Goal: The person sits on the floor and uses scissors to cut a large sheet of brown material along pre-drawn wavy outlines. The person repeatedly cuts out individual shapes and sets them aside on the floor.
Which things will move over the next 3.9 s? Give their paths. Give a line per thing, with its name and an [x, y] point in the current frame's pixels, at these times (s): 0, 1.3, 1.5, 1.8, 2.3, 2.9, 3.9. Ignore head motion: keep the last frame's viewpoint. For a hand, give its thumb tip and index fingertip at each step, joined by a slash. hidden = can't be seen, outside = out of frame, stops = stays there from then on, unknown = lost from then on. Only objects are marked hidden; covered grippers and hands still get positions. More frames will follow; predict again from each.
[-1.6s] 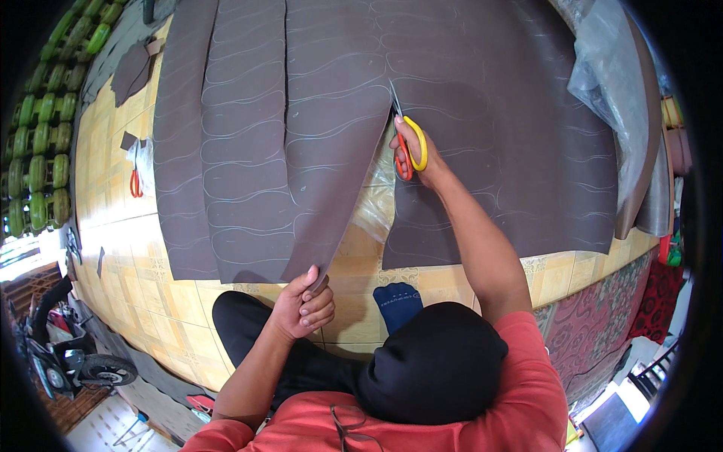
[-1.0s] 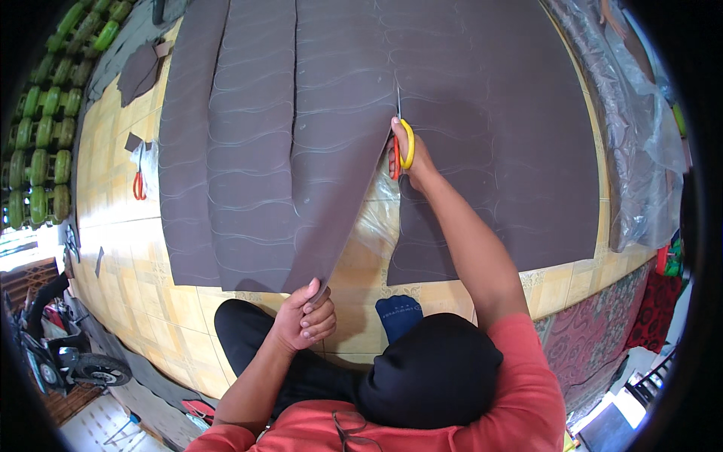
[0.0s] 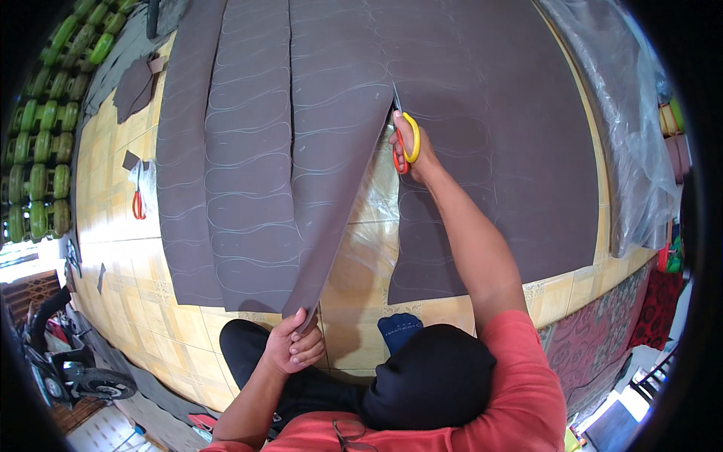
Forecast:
yellow and orange scissors: [403, 129] [392, 98] [404, 103] [397, 102] [391, 93] [393, 85] [388, 65]
left hand: [299, 307]/[293, 337] [354, 340]/[354, 367] [368, 222]/[361, 210] [333, 118]/[319, 96] [334, 125]/[317, 101] [336, 138]/[318, 116] [337, 142]/[318, 121]
right hand: [396, 111]/[392, 142] [381, 84]/[384, 113] [390, 91]/[391, 120] [385, 95]/[390, 124] [379, 84]/[389, 111] [383, 79]/[388, 99] [377, 56]/[384, 76]

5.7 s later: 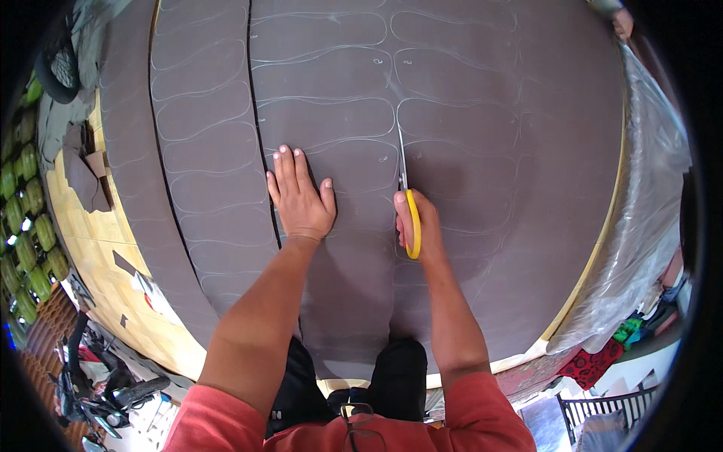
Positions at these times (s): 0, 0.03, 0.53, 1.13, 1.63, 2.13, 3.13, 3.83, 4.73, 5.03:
yellow and orange scissors: [409, 200] [408, 200] [405, 180] [403, 141] [404, 120] [402, 86] [399, 10] outside outside outside
left hand: [323, 179]/[295, 148] [324, 180]/[296, 149] [325, 176]/[297, 146] [327, 178]/[297, 148] [326, 179]/[297, 150] [327, 181]/[298, 151] [328, 186]/[300, 155] [329, 187]/[300, 157] [336, 192]/[307, 162] [337, 190]/[309, 160]
right hand: [395, 192]/[401, 219] [396, 191]/[402, 218] [390, 168]/[395, 200] [389, 129]/[394, 157] [388, 106]/[394, 143] [387, 73]/[399, 108] outside/[392, 34] outside outside outside

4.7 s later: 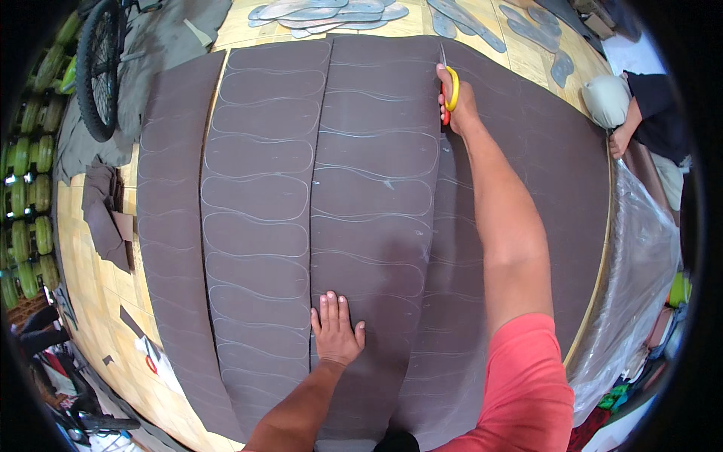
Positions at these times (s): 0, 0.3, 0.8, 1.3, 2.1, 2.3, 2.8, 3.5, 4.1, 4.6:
yellow and orange scissors: [450, 85] [448, 72] [453, 339] [423, 379] [432, 374] [432, 372] [435, 394] outside stops
large brown sheet with drawn outlines: [559, 243] [559, 243] [559, 243] [559, 243] [559, 243] [559, 243] [559, 243] [432, 396] stops
left hand: [360, 326]/[339, 299] [362, 325]/[342, 299] [358, 322]/[338, 296] [348, 329]/[327, 301] [350, 424]/[325, 388] [348, 424]/[324, 387] [347, 419]/[341, 415] outside stops
right hand: [437, 67]/[440, 89] [434, 53]/[439, 80] [442, 342]/[461, 337] [415, 384]/[435, 374] [424, 381]/[442, 371] [424, 378]/[443, 369] [432, 397]/[444, 388] outside stops

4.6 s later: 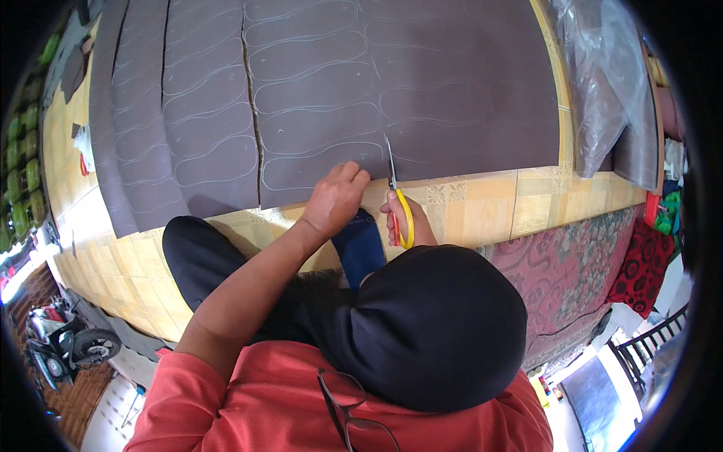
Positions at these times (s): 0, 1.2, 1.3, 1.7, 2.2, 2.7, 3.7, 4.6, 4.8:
yellow and orange scissors: [396, 197] [386, 163] [384, 164] [393, 153] [393, 155] [380, 129] [375, 96] [380, 68] [382, 69]
large brown sheet with drawn outlines: [350, 68] [344, 61] [342, 63] [332, 61] [332, 56] [327, 43] [312, 33] [310, 24] [308, 23]
left hand: [358, 188]/[361, 182] [343, 186]/[342, 179] [340, 187]/[339, 180] [340, 187]/[337, 179] [334, 183]/[329, 178] [324, 184]/[318, 180] [309, 187]/[300, 185] [296, 189]/[287, 189] [293, 188]/[280, 191]
right hand: [391, 190]/[387, 215] [381, 150]/[366, 177] [379, 150]/[366, 176] [389, 139]/[377, 168] [381, 145]/[382, 173] [373, 116]/[366, 148] [364, 80]/[364, 112] [370, 51]/[368, 84] [371, 52]/[373, 85]

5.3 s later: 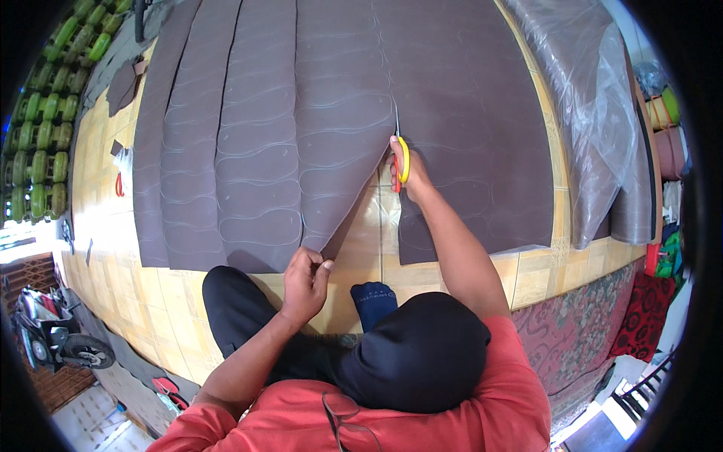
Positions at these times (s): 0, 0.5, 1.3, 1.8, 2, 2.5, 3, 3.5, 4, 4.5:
yellow and orange scissors: [401, 149] [409, 197] [404, 187] [397, 176] [400, 168] [406, 161] [400, 153] [403, 156] [400, 143] [409, 135]
large brown sheet with drawn outlines: [355, 113] [357, 133] [356, 147] [356, 144] [356, 142] [354, 140] [363, 142] stops
left hand: [327, 263]/[316, 266] [311, 312]/[304, 311] [332, 338]/[331, 327] [321, 337]/[322, 328] [320, 337]/[317, 328] [312, 336]/[315, 327] [330, 311]/[344, 296] [344, 132]/[326, 106] [342, 139]/[324, 113] [343, 144]/[325, 116]
right hand: [394, 135]/[389, 161] [401, 189]/[400, 214] [397, 175]/[394, 201] [390, 162]/[390, 188] [393, 153]/[389, 180] [400, 146]/[394, 172] [390, 140]/[395, 166] [393, 145]/[396, 172] [390, 136]/[397, 159] [400, 124]/[404, 151]

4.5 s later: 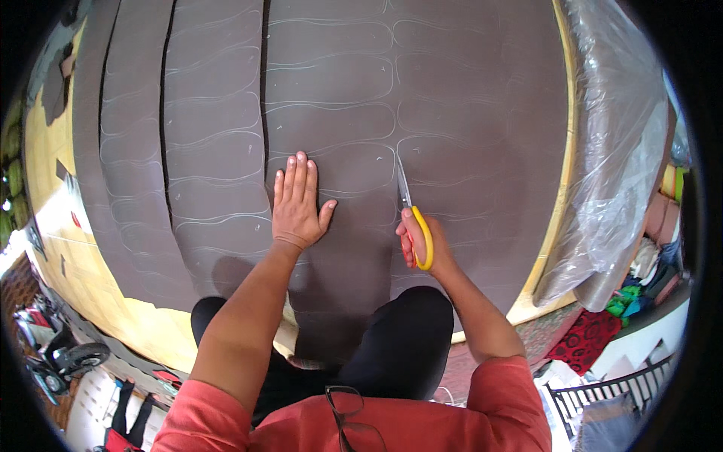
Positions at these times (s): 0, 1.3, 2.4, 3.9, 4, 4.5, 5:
yellow and orange scissors: [415, 218] [401, 202] [407, 129] [402, 56] [399, 57] [406, 49] [403, 19]
right hand: [408, 206]/[404, 234] [389, 197]/[396, 219] [400, 116]/[394, 145] [392, 43]/[391, 77] [392, 45]/[390, 78] [392, 35]/[402, 67] [389, 7]/[399, 39]

